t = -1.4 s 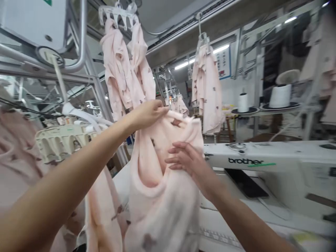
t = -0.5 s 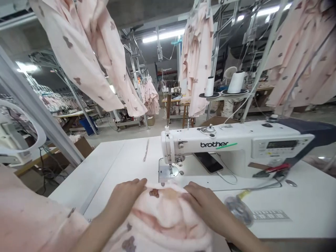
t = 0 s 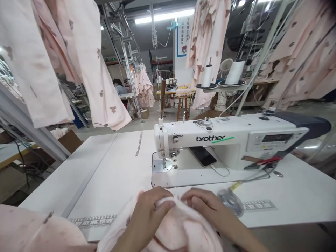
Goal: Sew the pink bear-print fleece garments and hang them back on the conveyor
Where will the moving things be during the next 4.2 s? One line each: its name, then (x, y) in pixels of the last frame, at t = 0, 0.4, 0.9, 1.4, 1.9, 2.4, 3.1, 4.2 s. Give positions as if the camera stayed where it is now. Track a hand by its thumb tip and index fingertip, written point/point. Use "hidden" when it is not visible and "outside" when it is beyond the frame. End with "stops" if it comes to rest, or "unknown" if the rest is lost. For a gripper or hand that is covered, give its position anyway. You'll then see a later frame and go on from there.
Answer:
pink bear-print fleece garment: (165, 230) (169, 238) (169, 235) (161, 236) (166, 217) (166, 202) (166, 200) (167, 208)
left hand: (173, 198)/(177, 204) (169, 208)/(169, 195) (168, 212)/(167, 192) (161, 198)/(160, 188) (164, 175)/(166, 179) (162, 165)/(163, 167) (161, 163)/(162, 165) (160, 160)/(162, 158)
right hand: (188, 196)/(182, 203) (184, 207)/(180, 211) (172, 211)/(176, 213) (172, 206)/(168, 211) (170, 176)/(172, 182) (173, 166)/(172, 167) (174, 164)/(173, 166) (173, 162)/(173, 164)

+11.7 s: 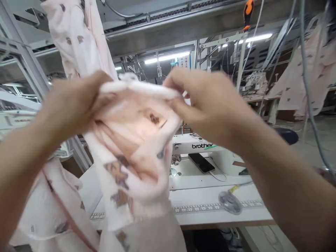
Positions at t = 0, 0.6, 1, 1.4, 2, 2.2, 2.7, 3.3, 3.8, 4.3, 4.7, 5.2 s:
pink bear-print fleece garment: (138, 154) (179, 212) (190, 215) (190, 217) (180, 213) (177, 216) (177, 208) (178, 205) (179, 202) (177, 200) (179, 206) (179, 208)
left hand: (119, 105)/(120, 98) (175, 187)/(178, 190) (182, 192)/(181, 187) (177, 196)/(178, 194) (169, 187)/(165, 181) (169, 186)/(164, 180) (171, 180)/(173, 181) (168, 170)/(170, 172) (168, 169)/(169, 171) (167, 169)/(169, 171) (168, 168)/(170, 170) (168, 167)/(169, 168)
right hand: (175, 102)/(167, 103) (189, 188)/(188, 198) (189, 190)/(188, 193) (180, 190)/(183, 197) (180, 190)/(182, 194) (177, 197)/(177, 199) (177, 180)/(175, 185) (176, 172)/(177, 174) (178, 171)/(178, 173) (179, 171)/(179, 173) (177, 168)/(178, 172) (177, 167)/(178, 170)

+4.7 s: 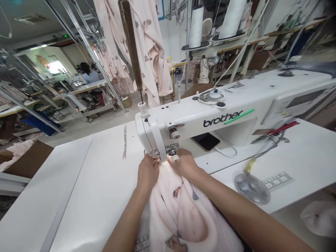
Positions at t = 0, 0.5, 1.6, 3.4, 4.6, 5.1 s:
right hand: (170, 155)/(171, 159) (169, 154)/(170, 156) (172, 152)/(172, 151) unknown

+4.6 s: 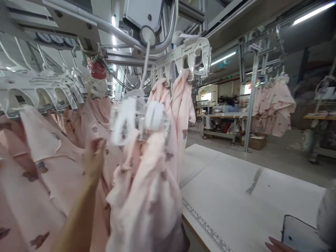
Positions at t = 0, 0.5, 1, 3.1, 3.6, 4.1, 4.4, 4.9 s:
pink bear-print fleece garment: (147, 200) (170, 190) (219, 191) hidden hidden outside outside outside
left hand: (105, 145)/(106, 142) (154, 144)/(152, 140) (238, 70)/(211, 69) unknown

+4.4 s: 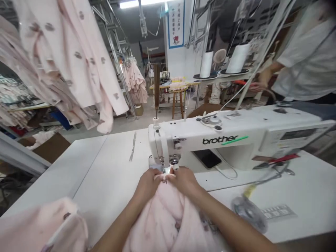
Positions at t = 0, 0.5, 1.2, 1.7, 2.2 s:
pink bear-print fleece garment: (168, 220) (169, 221) (171, 226) (169, 233) (171, 231)
left hand: (161, 175)/(163, 177) (160, 170)/(163, 172) (159, 170)/(162, 170) (159, 168)/(161, 169) (160, 166)/(161, 165)
right hand: (170, 175)/(172, 177) (172, 170)/(173, 172) (171, 170)/(173, 171) (172, 167)/(173, 171) (171, 167)/(172, 170)

